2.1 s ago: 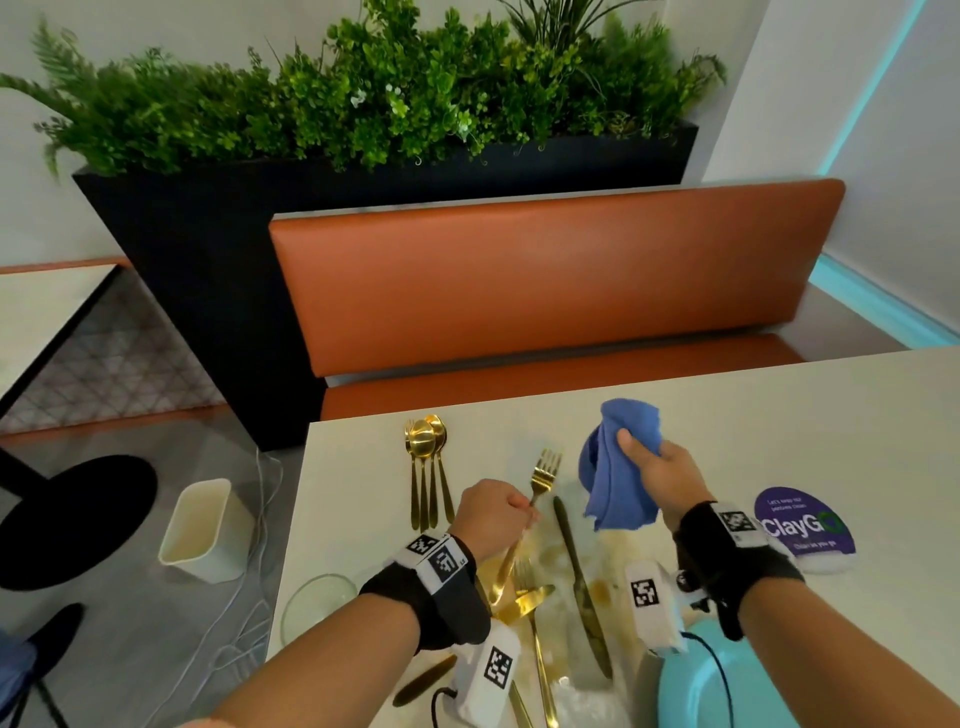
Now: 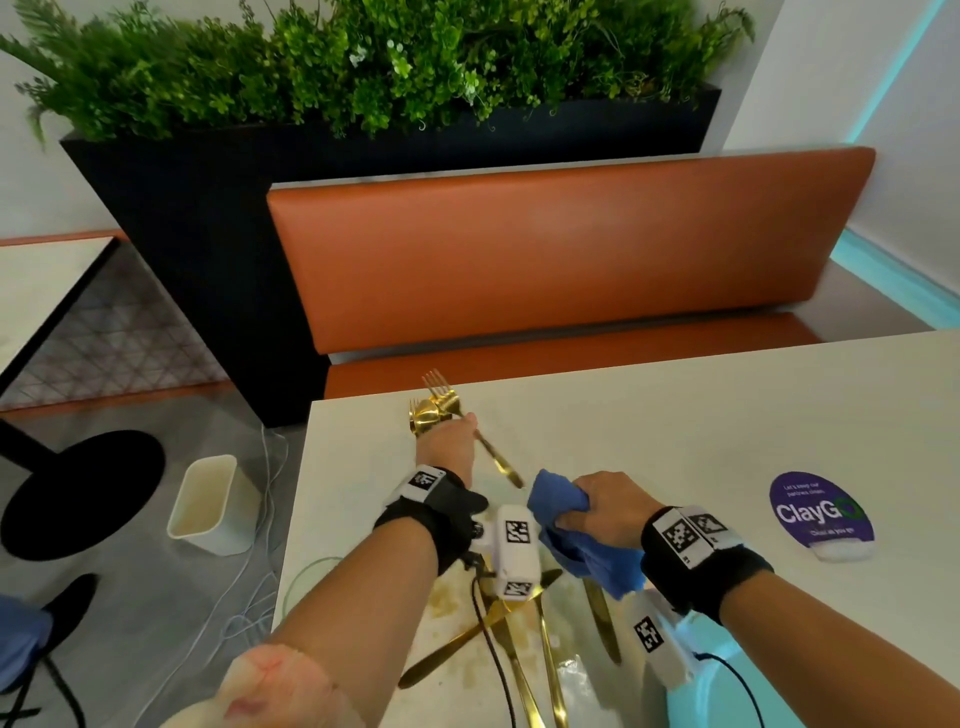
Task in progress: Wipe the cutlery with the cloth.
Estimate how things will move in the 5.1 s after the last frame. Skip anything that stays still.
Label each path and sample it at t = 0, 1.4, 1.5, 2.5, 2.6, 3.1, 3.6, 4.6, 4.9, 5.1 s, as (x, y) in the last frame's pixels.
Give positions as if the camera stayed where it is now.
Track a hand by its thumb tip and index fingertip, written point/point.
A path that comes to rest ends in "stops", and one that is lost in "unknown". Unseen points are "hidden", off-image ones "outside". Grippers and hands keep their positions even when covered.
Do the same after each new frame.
blue cloth: (582, 537) (670, 539) (667, 536) (632, 586) (613, 593) (645, 497) (608, 521) (625, 531) (603, 534) (593, 522)
gold fork: (471, 428) (421, 458) stops
gold knife: (477, 630) (494, 624) (493, 628) (510, 591) (535, 575) (604, 572) (604, 514) (619, 446) (581, 446) (560, 440)
left hand: (473, 418)/(477, 430) (460, 587)/(448, 566) (461, 596)/(447, 576) (512, 585)/(507, 609) (532, 570)/(534, 594) (597, 562)/(602, 569) (578, 518)/(588, 539) (589, 441)/(596, 445) (592, 450)/(585, 456) (558, 431)/(549, 435)
right hand: (555, 512)/(576, 519) (640, 503)/(660, 517) (637, 499)/(656, 511) (628, 526)/(622, 550) (614, 531)/(604, 560) (633, 448)/(643, 484) (585, 480)/(594, 493) (601, 494)/(610, 510) (580, 505)/(582, 501) (572, 502)/(584, 510)

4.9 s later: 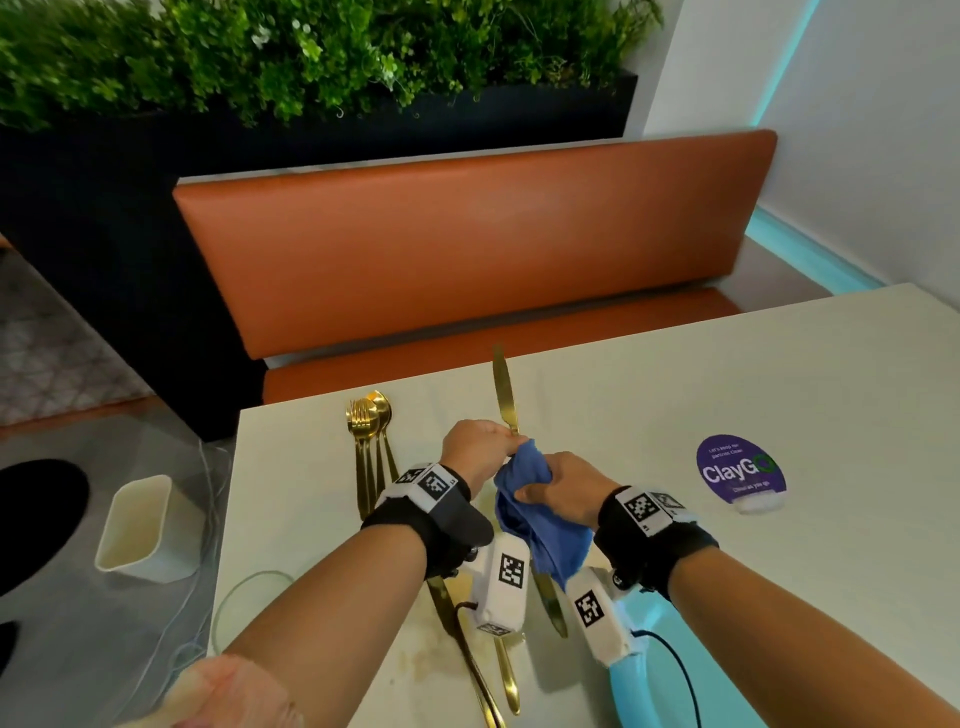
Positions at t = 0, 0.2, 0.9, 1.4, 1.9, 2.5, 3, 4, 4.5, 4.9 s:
blue cloth: (540, 513) (530, 503) (589, 504) (603, 524) (613, 567) (568, 543) (566, 494) (556, 436) (545, 518) (499, 507)
gold knife: (511, 431) (493, 427) (410, 444) stops
gold fork: (504, 660) (504, 660) (504, 660) (504, 660) (487, 611) (546, 601) (523, 555) (546, 433) (533, 446) (472, 426)
left hand: (527, 433)/(521, 439) (494, 418)/(487, 422) (417, 448)/(391, 452) (461, 508)/(438, 503) (482, 589)/(470, 586) (548, 536)/(550, 553) (537, 522)/(534, 536) (528, 495)/(533, 511) (500, 443)/(499, 449) (492, 429)/(483, 433)
right hand: (516, 488)/(519, 483) (508, 486)/(522, 492) (569, 478)/(584, 487) (578, 494)/(595, 502) (584, 548)/(608, 544) (550, 509)/(549, 517) (546, 458)/(562, 455) (554, 392)/(549, 410) (533, 479)/(550, 495) (475, 474)/(486, 485)

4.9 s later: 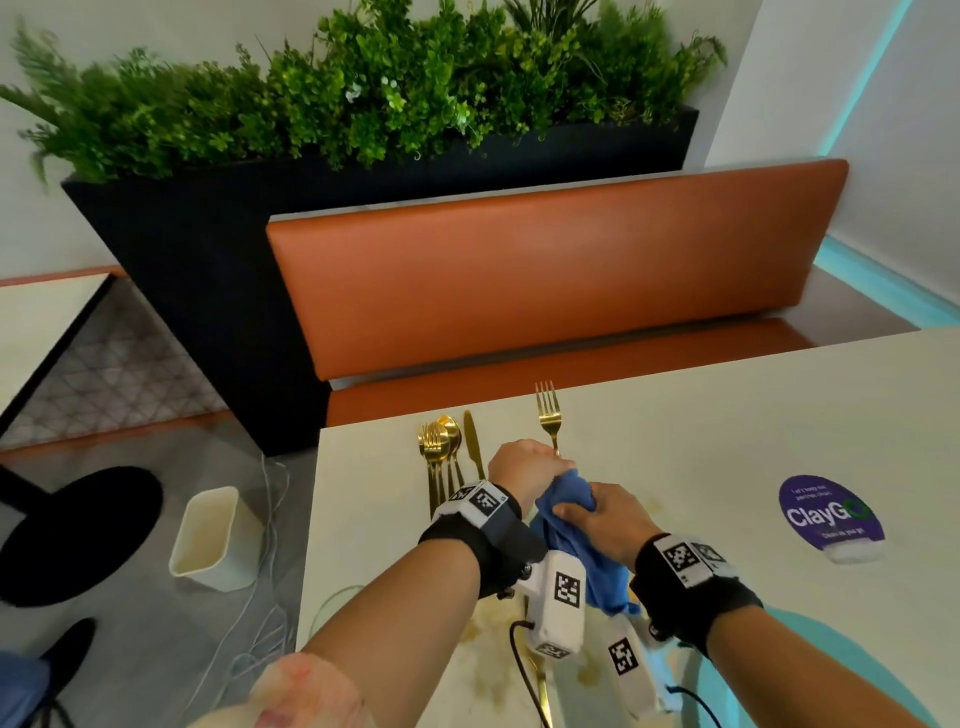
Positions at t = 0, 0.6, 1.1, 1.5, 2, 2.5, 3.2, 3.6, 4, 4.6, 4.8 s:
blue cloth: (579, 537) (618, 529) (681, 542) (741, 575) (767, 606) (741, 590) (623, 538) (682, 488) (687, 481) (642, 538) (654, 548)
gold fork: (557, 455) (422, 463) (432, 469) (432, 481) (432, 481) (432, 481) hidden hidden hidden hidden hidden
gold knife: (625, 580) (625, 580) (625, 580) (632, 589) (634, 580) (622, 541) (643, 497) (653, 517) (681, 479) (652, 461) (662, 460)
left hand: (571, 459)/(559, 462) (442, 471)/(410, 470) (493, 459)/(474, 457) (606, 546)/(610, 556) (607, 541)/(603, 543) (586, 529)/(586, 533) (593, 494)/(599, 515) (620, 511)/(636, 529) (634, 515)/(633, 542) (626, 558)/(632, 568) (602, 476)/(608, 482)
right hand: (556, 503)/(564, 514) (593, 494)/(612, 513) (660, 499)/(681, 521) (720, 526)/(747, 551) (745, 556)/(761, 578) (727, 539)/(739, 570) (640, 486)/(627, 502) (688, 434)/(689, 450) (681, 438)/(684, 450) (623, 497)/(632, 523) (641, 509)/(641, 517)

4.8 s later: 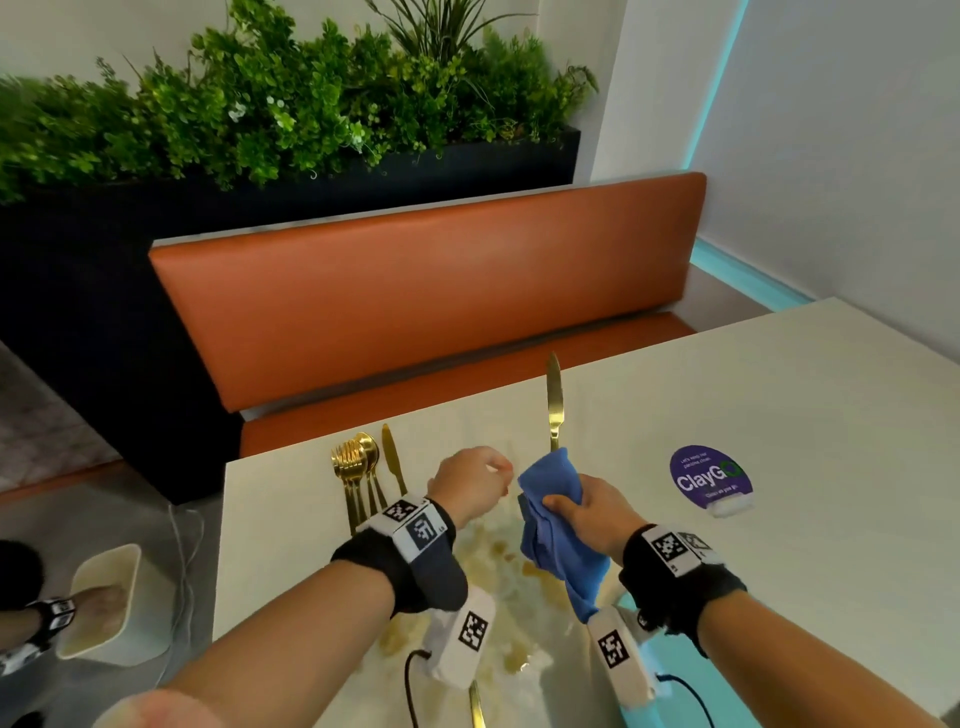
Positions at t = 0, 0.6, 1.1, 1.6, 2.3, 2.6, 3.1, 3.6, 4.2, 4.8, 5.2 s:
blue cloth: (559, 528) (531, 537) (565, 510) (601, 522) (659, 612) (654, 646) (581, 610) (582, 452) (513, 463) (537, 508) (518, 536)
gold knife: (555, 446) (456, 427) (399, 479) (404, 471) stops
gold knife: (475, 698) (475, 698) (475, 698) (475, 698) (479, 679) (486, 675) (573, 576) (528, 524) (506, 448) (544, 434) (506, 449)
left hand: (509, 469)/(516, 474) (463, 422)/(455, 443) (408, 479)/(384, 493) (449, 526)/(437, 533) (487, 679)/(476, 690) (483, 684)/(473, 683) (545, 576)/(556, 600) (531, 517)/(529, 524) (504, 448)/(510, 465) (514, 475)/(524, 497) (499, 454)/(503, 452)
right hand: (545, 494)/(547, 502) (516, 516)/(523, 516) (549, 484)/(557, 486) (585, 491)/(595, 495) (635, 580)/(644, 574) (627, 612)/(644, 617) (559, 571)/(558, 582) (592, 395)/(600, 414) (497, 415)/(498, 439) (519, 452)/(526, 480) (507, 509)/(502, 512)

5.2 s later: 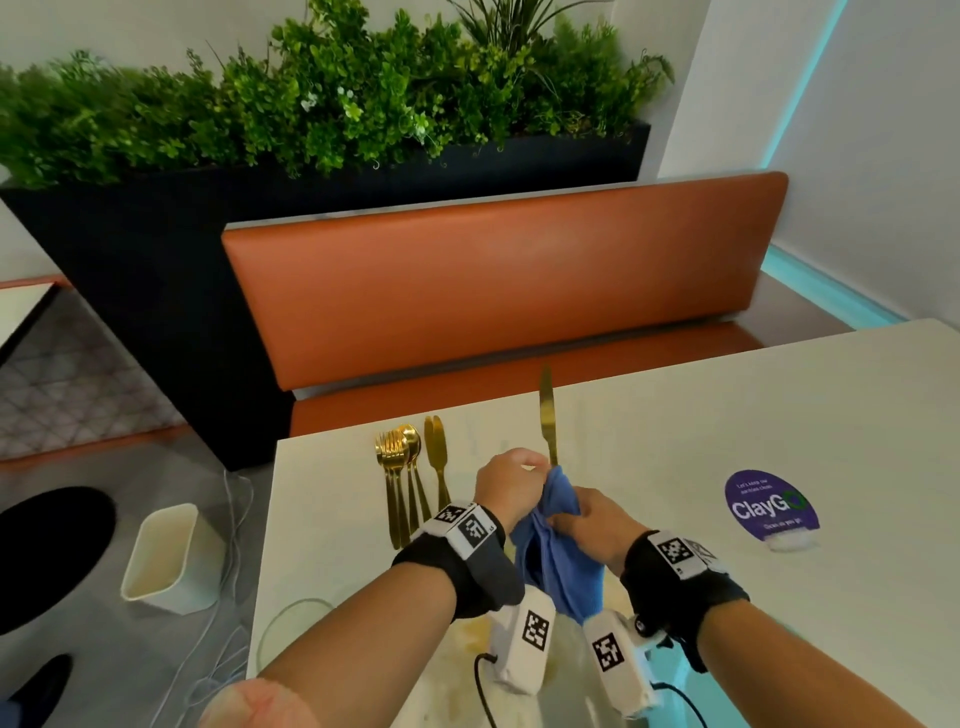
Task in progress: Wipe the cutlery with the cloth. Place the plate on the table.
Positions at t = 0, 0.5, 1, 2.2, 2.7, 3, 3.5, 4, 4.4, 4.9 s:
blue cloth: (557, 548) (542, 532) (592, 509) (424, 451) (317, 424) (319, 526) (325, 508) (332, 508) stops
gold knife: (552, 458) (454, 439) (444, 467) hidden hidden (440, 472) stops
turquoise plate: (720, 693) (720, 693) (720, 693) (720, 693) (720, 693) (720, 693) (720, 693) (720, 693) (720, 693) (728, 714)
left hand: (543, 461)/(547, 459) (464, 452)/(446, 465) (441, 474)/(427, 483) (414, 413)/(404, 404) (295, 422)/(292, 415) (288, 535)/(279, 533) (297, 522)/(304, 515) (404, 428)/(404, 421) (672, 561)/(648, 556) (643, 653)/(595, 645)
right hand: (547, 518)/(541, 521) (517, 492)/(532, 512) (574, 459)/(576, 480) (429, 439)/(458, 421) (352, 417)/(352, 409) (363, 529)/(362, 518) (366, 530)/(347, 507) (449, 447)/(447, 438) (788, 644)/(789, 624) outside

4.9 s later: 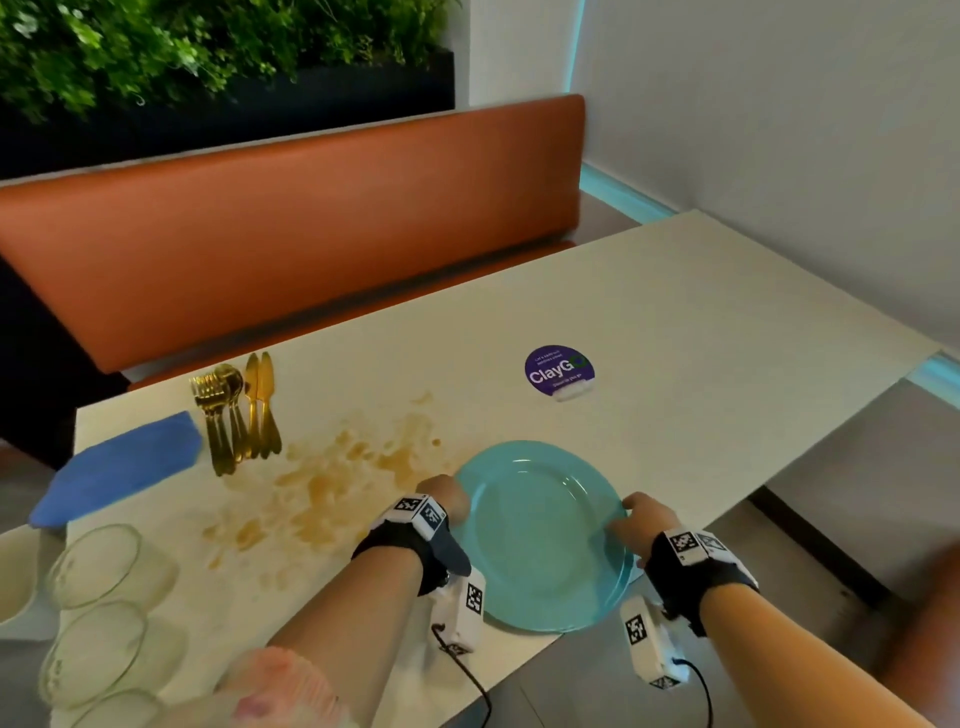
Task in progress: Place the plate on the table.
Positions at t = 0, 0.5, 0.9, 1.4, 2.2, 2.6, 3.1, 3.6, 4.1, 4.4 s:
turquoise plate: (540, 534) (578, 485) (617, 465) (616, 453) (735, 415) (733, 413) (734, 404) stops
turquoise plate: hidden hidden hidden hidden (542, 337) (559, 355) (581, 373) (597, 435) (588, 496) (579, 497)
turquoise plate: hidden hidden hidden hidden (525, 329) (543, 346) (565, 364) (576, 422) (402, 382) (388, 404)
left hand: (474, 511)/(442, 520) (508, 425)/(531, 454) (548, 396)/(555, 406) (530, 384)/(540, 392) (471, 315)/(466, 326) (490, 329)/(483, 338) (510, 337)/(505, 349) (510, 384)/(512, 395) (332, 360)/(340, 371) (314, 382)/(328, 388)
right hand: (612, 525)/(621, 514) (660, 500)/(662, 481) (718, 480)/(697, 465) (710, 444)/(701, 446) (797, 455)/(789, 452) (820, 417)/(789, 436) (734, 369)/(726, 407) (680, 439)/(665, 438) (666, 535)/(650, 524) (644, 527)/(640, 537)

